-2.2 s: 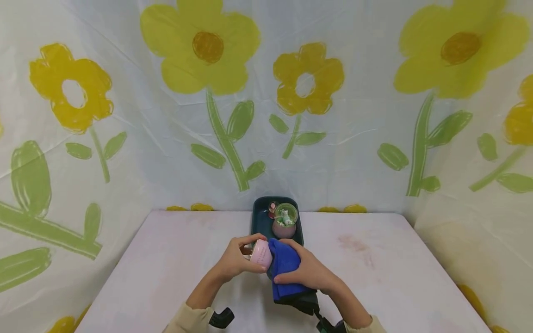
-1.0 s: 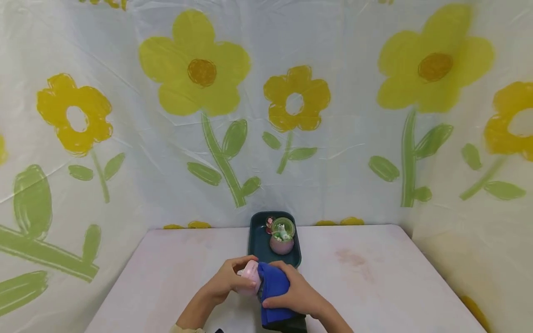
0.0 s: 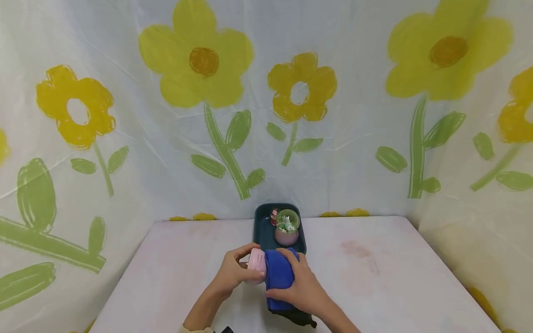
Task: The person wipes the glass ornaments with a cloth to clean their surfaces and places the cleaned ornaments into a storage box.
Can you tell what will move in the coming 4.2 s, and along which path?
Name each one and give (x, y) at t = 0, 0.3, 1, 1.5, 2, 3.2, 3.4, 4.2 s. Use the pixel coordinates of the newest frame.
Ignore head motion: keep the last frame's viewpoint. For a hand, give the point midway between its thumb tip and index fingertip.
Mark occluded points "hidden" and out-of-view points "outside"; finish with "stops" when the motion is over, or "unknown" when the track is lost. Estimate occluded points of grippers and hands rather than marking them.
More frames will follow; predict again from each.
right hand: (281, 270) (284, 273) (287, 260) (281, 269) (296, 256) (283, 275) (285, 267) (284, 265)

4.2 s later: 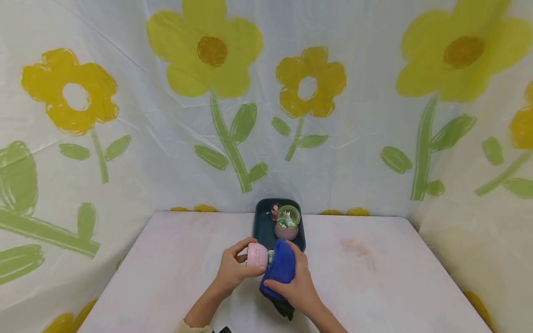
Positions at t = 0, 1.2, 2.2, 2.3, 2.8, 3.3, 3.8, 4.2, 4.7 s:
snow globe with pink base: (266, 258) (261, 262) (267, 266) (267, 266) (265, 272) (266, 278) (266, 279) (266, 280) (260, 259)
blue and black cloth: (280, 277) (279, 280) (285, 284) (286, 284) (288, 278) (289, 275) (287, 270) (290, 268) (303, 268)
left hand: (268, 255) (264, 257) (270, 257) (269, 259) (275, 273) (280, 272) (281, 265) (278, 268) (265, 250)
right hand: (284, 260) (284, 264) (293, 266) (294, 264) (296, 261) (295, 254) (288, 253) (292, 253) (307, 252)

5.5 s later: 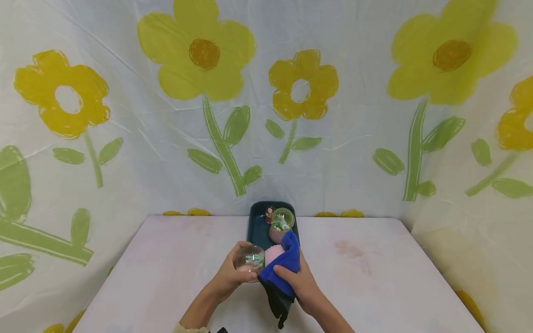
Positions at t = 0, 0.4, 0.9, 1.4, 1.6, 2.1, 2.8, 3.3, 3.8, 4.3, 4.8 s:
snow globe with pink base: (260, 261) (258, 266) (254, 271) (248, 265) (249, 263) (255, 262) (255, 259) (253, 259) (257, 254) (251, 251) (251, 266)
blue and black cloth: (281, 273) (276, 276) (274, 283) (269, 280) (274, 282) (272, 277) (275, 272) (272, 281) (270, 272) (268, 267) (273, 285)
left hand: (264, 260) (263, 261) (263, 258) (260, 255) (263, 254) (263, 250) (265, 248) (267, 250) (263, 243) (260, 245) (265, 256)
right hand: (292, 251) (292, 251) (277, 257) (270, 258) (273, 252) (281, 252) (275, 254) (273, 260) (279, 253) (274, 252) (270, 266)

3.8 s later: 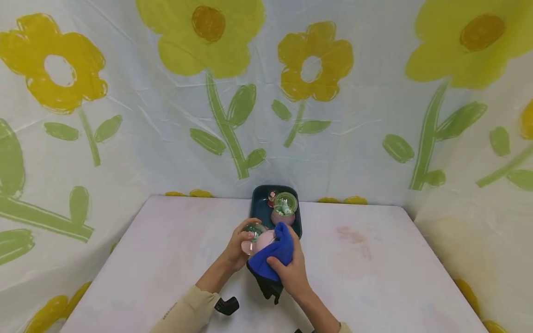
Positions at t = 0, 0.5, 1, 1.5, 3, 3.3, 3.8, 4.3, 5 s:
snow globe with pink base: (260, 240) (254, 237) (253, 252) (256, 252) (254, 263) (254, 258) (256, 252) (252, 257) (248, 261)
blue and black cloth: (272, 259) (270, 254) (275, 271) (277, 273) (277, 281) (277, 273) (272, 266) (268, 271) (267, 276)
left hand: (266, 229) (263, 231) (267, 243) (263, 240) (268, 249) (263, 244) (262, 240) (265, 248) (258, 251)
right hand: (283, 241) (277, 239) (273, 253) (282, 248) (274, 262) (280, 254) (282, 249) (269, 260) (272, 261)

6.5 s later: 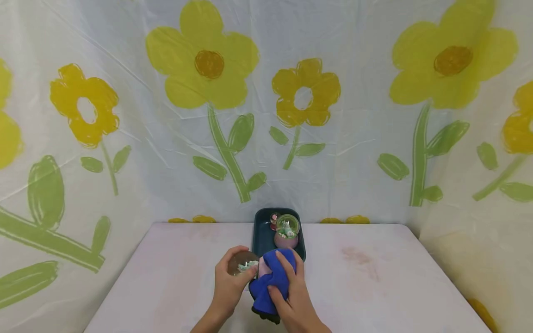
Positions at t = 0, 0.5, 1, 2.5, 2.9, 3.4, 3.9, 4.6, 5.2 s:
snow globe with pink base: (253, 266) (254, 278) (253, 274) (253, 279) (258, 270) (261, 266) (267, 262) (265, 255) (269, 238)
blue and black cloth: (273, 284) (281, 292) (270, 293) (279, 292) (278, 288) (285, 281) (292, 276) (291, 273) (318, 277)
left hand: (263, 258) (268, 265) (260, 260) (263, 264) (266, 259) (270, 257) (275, 247) (275, 244) (281, 228)
right hand: (281, 267) (283, 267) (283, 268) (294, 269) (298, 271) (295, 260) (309, 255) (310, 253) (339, 254)

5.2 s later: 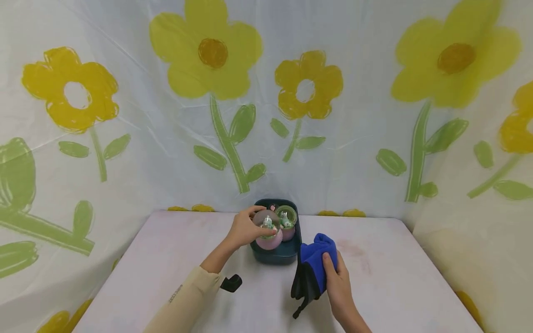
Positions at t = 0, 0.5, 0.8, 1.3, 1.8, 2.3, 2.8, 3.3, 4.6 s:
blue and black cloth: (314, 268) (332, 270) (326, 269) (327, 279) (330, 280) (344, 272) (350, 254) (344, 247) (335, 240)
left hand: (280, 220) (278, 222) (279, 224) (280, 229) (281, 231) (276, 229) (256, 233) (247, 242) (245, 248)
right hand: (335, 247) (354, 250) (347, 250) (342, 256) (347, 257) (355, 249) (354, 235) (343, 230) (333, 236)

